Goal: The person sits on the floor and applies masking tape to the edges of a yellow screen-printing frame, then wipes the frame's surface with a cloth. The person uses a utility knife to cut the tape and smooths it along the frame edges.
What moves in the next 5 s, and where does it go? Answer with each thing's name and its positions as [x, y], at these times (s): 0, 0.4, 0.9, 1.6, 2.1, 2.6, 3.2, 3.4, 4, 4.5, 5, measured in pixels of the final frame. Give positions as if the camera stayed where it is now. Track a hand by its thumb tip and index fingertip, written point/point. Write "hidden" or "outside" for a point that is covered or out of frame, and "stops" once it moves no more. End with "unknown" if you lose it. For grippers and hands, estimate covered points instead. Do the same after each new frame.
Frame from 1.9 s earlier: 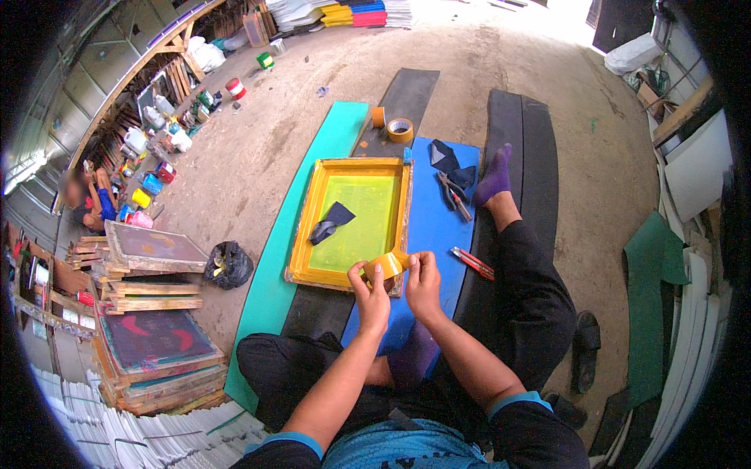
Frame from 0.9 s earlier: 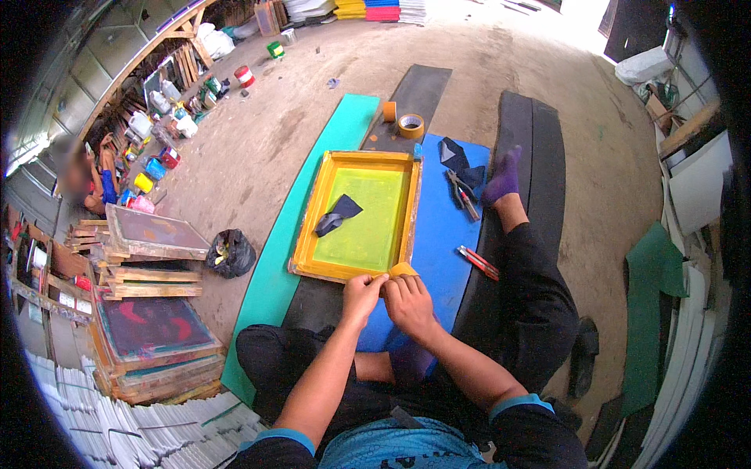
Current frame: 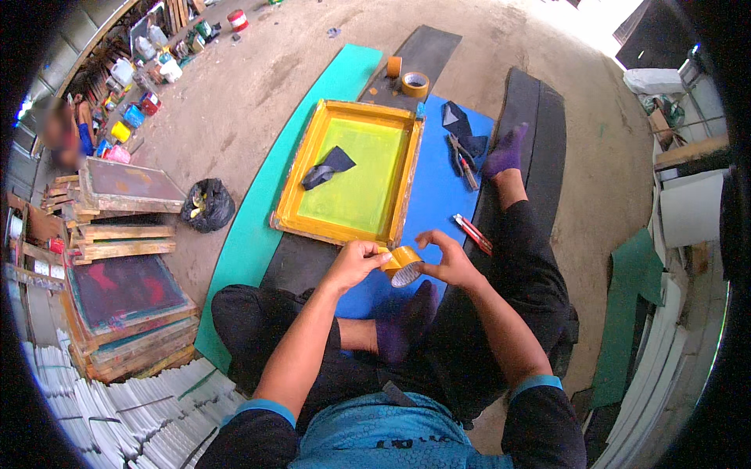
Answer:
yellow-brown tape roll: [402, 265] [421, 266] [432, 277] [426, 286] stops
left hand: [389, 259]/[386, 263] [393, 267]/[389, 272] [395, 279]/[390, 290] [386, 287]/[382, 295] stops
right hand: [415, 272]/[416, 237] [417, 283]/[421, 257] [422, 291]/[424, 270] [400, 257]/[393, 234] [399, 252]/[394, 236] [396, 264]/[389, 238] [398, 263]/[387, 241] [398, 263]/[388, 241] [399, 261]/[391, 235] [408, 260]/[404, 238] [470, 237]/[479, 239]

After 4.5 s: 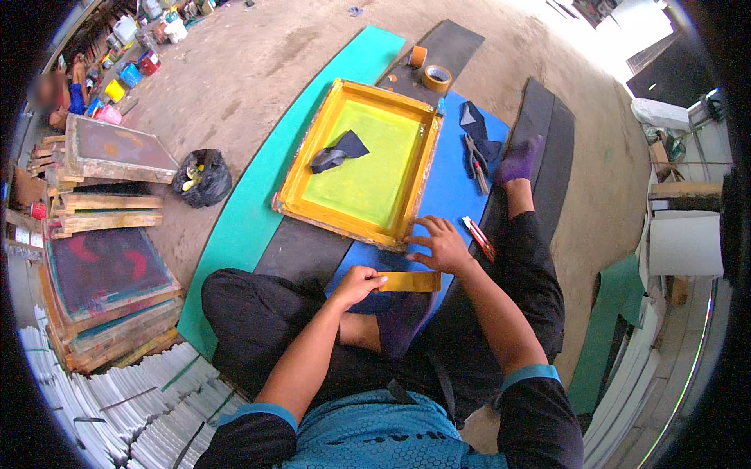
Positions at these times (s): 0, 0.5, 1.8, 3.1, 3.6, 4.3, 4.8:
red utility knife: [479, 238] [472, 232] [405, 294] [472, 240] stops
short piece of yellow tape: hidden hidden hidden [392, 268] [396, 264] [396, 240] [393, 243]
left hand: [387, 279]/[381, 287] [385, 280]/[380, 289] [384, 280]/[377, 287] [392, 274]/[382, 270] [394, 270]/[390, 263] [390, 244]/[387, 248] [390, 245]/[382, 246]
right hand: [413, 256]/[411, 234] [474, 240]/[482, 242] [411, 314]/[408, 282] [418, 261]/[423, 245] [405, 264]/[405, 259] [402, 237]/[407, 234] [400, 238]/[403, 234]

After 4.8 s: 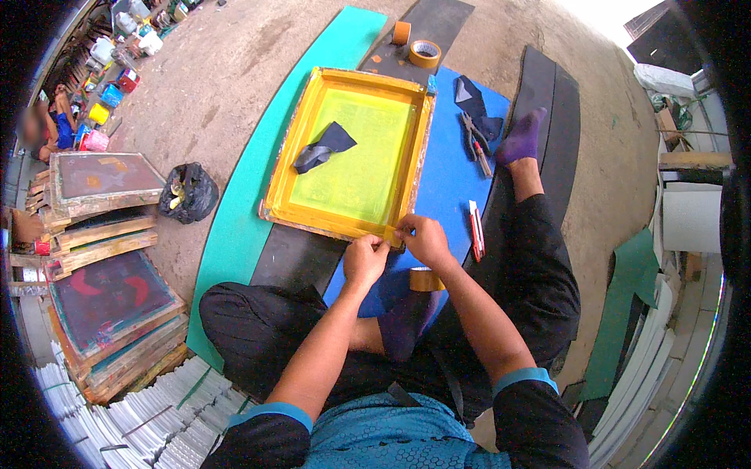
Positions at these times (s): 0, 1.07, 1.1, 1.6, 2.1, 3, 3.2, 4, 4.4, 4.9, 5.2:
red utility knife: [476, 230] [476, 230] [476, 230] [476, 230] [476, 230] [474, 218] [472, 222] [404, 242] [402, 242] [397, 240] [406, 212]
right hand: [398, 234]/[402, 228] [397, 238]/[406, 234] [397, 238]/[406, 234] [399, 235]/[406, 231] [397, 232]/[413, 225] [460, 223]/[479, 218] [469, 231]/[484, 222] [418, 257]/[404, 230] [416, 256]/[403, 232] [410, 250]/[398, 231] [419, 227]/[409, 202]

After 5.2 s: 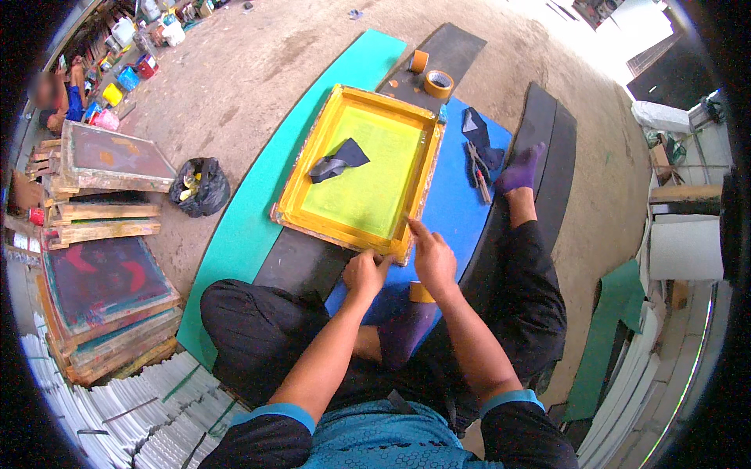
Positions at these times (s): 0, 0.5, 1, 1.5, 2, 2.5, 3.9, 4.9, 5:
red utility knife: [414, 227] [457, 243] [458, 242] [452, 240] [465, 236] stops
left hand: [393, 258]/[379, 258] [401, 268]/[389, 246] [405, 262]/[391, 245] [405, 259]/[393, 249] [415, 262]/[393, 241] [417, 272]/[395, 244] [404, 273]/[395, 260] [293, 208]/[279, 195] [292, 208]/[279, 195]
right hand: [422, 244]/[415, 220] [459, 247]/[458, 232] [459, 248]/[457, 234] [454, 246]/[453, 230] [462, 245]/[466, 231] [461, 248]/[465, 227] [460, 259]/[459, 240] [401, 229]/[424, 217] [400, 242]/[422, 219]

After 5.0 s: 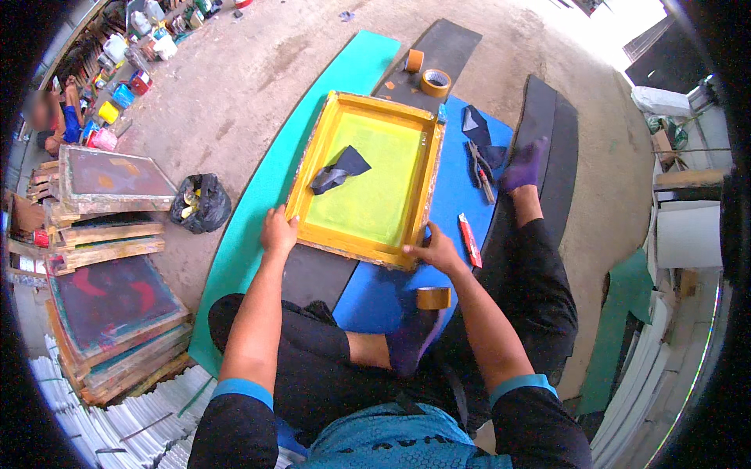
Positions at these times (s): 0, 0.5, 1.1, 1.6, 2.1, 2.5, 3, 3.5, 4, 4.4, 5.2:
yellow-brown tape roll: [433, 298] [433, 298] [433, 298] [433, 298] [433, 298] [433, 298] [430, 266] [413, 257] [428, 267] [414, 270] [411, 270]
yellow screen-printing frame: [367, 178] [364, 178] [365, 177] [349, 179] [352, 178] [348, 175] stops
left hand: [295, 218]/[281, 206] [295, 217]/[280, 204] [297, 219]/[285, 212] [304, 263]/[303, 249] [317, 270]/[325, 251] [348, 269]/[350, 244] [390, 260]/[389, 246] [389, 252]/[394, 226] [411, 256]/[407, 239] [405, 253]/[400, 240] [406, 253]/[400, 247]
right hand: [405, 247]/[427, 222] [409, 261]/[424, 218] [416, 228]/[430, 214] [418, 201]/[418, 178] [410, 230]/[405, 220] [428, 245]/[425, 220] [441, 287]/[441, 265] [417, 281]/[422, 241] [428, 273]/[441, 246] [432, 277]/[434, 253] [431, 267]/[432, 262]

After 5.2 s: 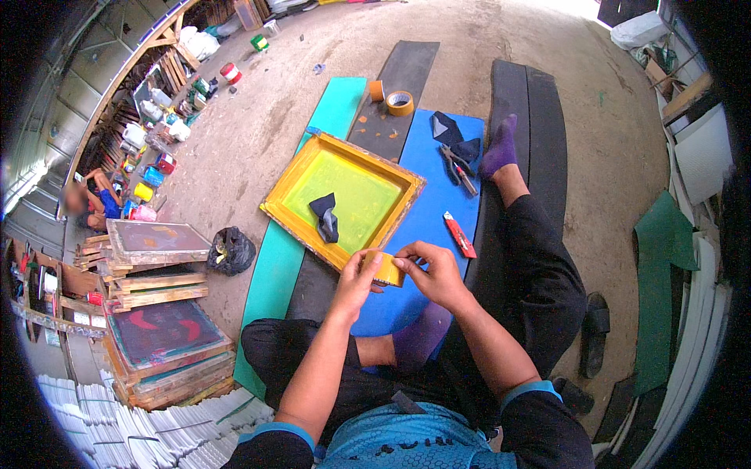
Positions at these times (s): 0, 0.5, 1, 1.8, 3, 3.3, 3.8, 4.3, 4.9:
yellow-brown tape roll: [385, 269] [389, 269] [383, 261] [379, 258] [387, 262] [399, 269] [412, 257] [414, 265] [443, 289]
left hand: [376, 254]/[380, 252] [381, 253]/[385, 256] [369, 247]/[374, 254] [371, 247]/[369, 252] [367, 259]/[380, 255] [379, 254]/[377, 261] [396, 252]/[391, 268] [386, 263]/[377, 274] [396, 289]/[393, 298]
right hand: [398, 262]/[400, 258] [406, 257]/[411, 254] [391, 274]/[397, 261] [397, 268]/[397, 260] [425, 242]/[423, 247] [413, 252]/[418, 248] [395, 274]/[398, 265] [416, 280]/[417, 252] [434, 311]/[432, 279]

